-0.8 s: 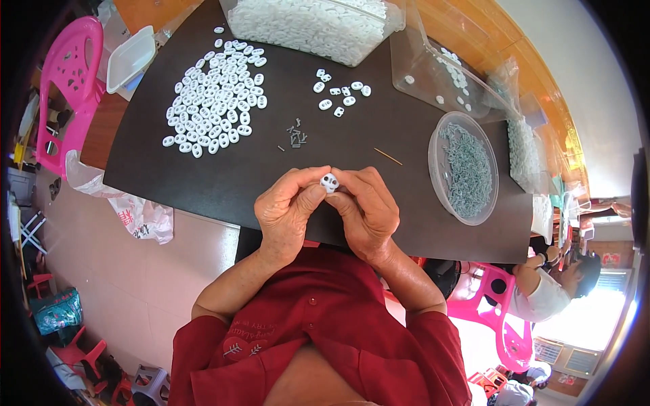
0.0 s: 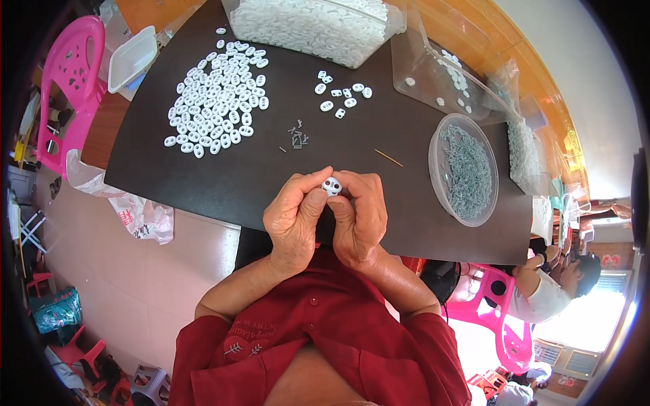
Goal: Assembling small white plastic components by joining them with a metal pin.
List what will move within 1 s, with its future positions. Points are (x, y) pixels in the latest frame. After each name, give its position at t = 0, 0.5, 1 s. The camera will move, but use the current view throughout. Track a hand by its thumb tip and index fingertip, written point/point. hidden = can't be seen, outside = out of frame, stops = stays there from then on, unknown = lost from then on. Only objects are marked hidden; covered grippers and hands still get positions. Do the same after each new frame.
small white plastic component assembly: (331, 186) (331, 193) (332, 202)
left hand: (325, 190)/(329, 171) (323, 197)/(327, 180) (330, 205)/(327, 189)
right hand: (328, 192)/(337, 176) (325, 199)/(335, 182) (331, 207)/(339, 191)

